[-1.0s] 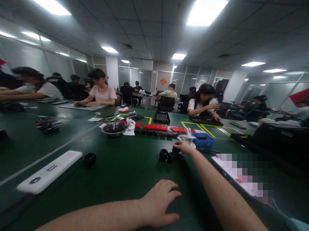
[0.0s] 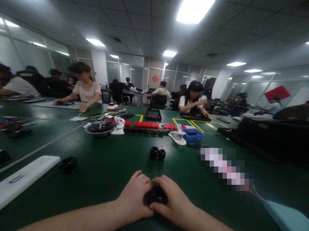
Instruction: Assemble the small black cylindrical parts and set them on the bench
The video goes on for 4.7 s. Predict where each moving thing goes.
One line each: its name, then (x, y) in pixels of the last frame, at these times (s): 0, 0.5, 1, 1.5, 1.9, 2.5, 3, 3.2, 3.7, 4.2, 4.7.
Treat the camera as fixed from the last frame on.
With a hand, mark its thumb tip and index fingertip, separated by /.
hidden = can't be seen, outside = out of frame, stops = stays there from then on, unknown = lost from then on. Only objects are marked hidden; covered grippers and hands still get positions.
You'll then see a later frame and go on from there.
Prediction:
left hand: (134, 209)/(135, 194) (134, 211)/(137, 190) (132, 209)/(136, 190) (133, 211)/(136, 190) (135, 212)/(134, 191) (133, 209)/(136, 189) (134, 209)/(136, 189) (135, 210)/(135, 187) (137, 209)/(132, 190) stops
right hand: (134, 207)/(132, 187) (136, 209)/(132, 183) (137, 205)/(134, 181) (134, 208)/(133, 183) (132, 209)/(135, 178) (135, 205)/(133, 182) (136, 203)/(133, 179) (133, 208)/(133, 177) (134, 206)/(134, 174) stops

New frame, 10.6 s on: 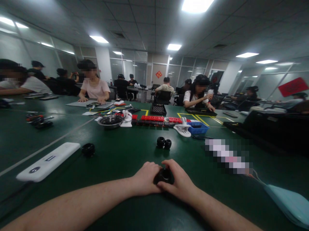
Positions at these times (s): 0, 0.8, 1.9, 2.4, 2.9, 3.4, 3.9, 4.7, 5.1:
right hand: (142, 182)/(142, 163) (147, 183)/(140, 168) (146, 181)/(141, 164) (145, 181)/(140, 168) (143, 184)/(140, 170) (142, 184)/(142, 168) (141, 184)/(141, 167) (143, 185)/(142, 162) (147, 182)/(142, 166)

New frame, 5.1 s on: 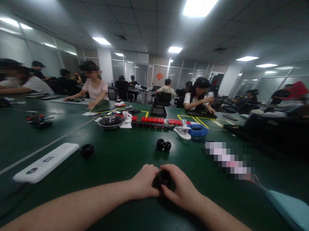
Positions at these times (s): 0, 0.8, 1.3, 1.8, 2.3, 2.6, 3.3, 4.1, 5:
right hand: (147, 186)/(141, 169) (143, 189)/(140, 165) (145, 186)/(140, 167) (145, 185)/(141, 166) (146, 184)/(143, 165) (142, 189)/(142, 160) (141, 188)/(143, 159) (145, 185)/(141, 163) (140, 188)/(143, 159)

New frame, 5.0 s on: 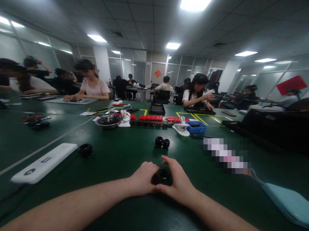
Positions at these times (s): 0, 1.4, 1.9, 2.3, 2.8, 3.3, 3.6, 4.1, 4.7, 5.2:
left hand: (142, 188)/(139, 175) (142, 188)/(141, 174) (142, 188)/(142, 173) (142, 188)/(140, 174) (142, 188)/(141, 174) (144, 193)/(145, 167) (142, 187)/(144, 171) (143, 188)/(145, 168) stops
right hand: (139, 184)/(142, 156) (146, 183)/(141, 158) (145, 183)/(140, 159) (145, 182)/(140, 159) (143, 183)/(139, 161) (141, 185)/(141, 157) (145, 181)/(140, 163) (144, 182)/(142, 159) (143, 181)/(141, 158) (138, 183)/(140, 159)

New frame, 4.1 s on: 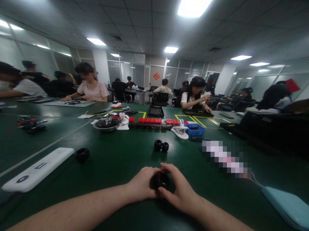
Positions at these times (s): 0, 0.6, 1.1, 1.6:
small black cylindrical wheel: (162, 182) (161, 180) (161, 178) (157, 176)
left hand: (142, 194)/(145, 172) (141, 193)/(144, 172) (141, 195)/(144, 170) (140, 193)/(144, 165)
right hand: (144, 187)/(141, 164) (142, 187)/(140, 162) (137, 189)/(139, 164) (142, 189)/(135, 168)

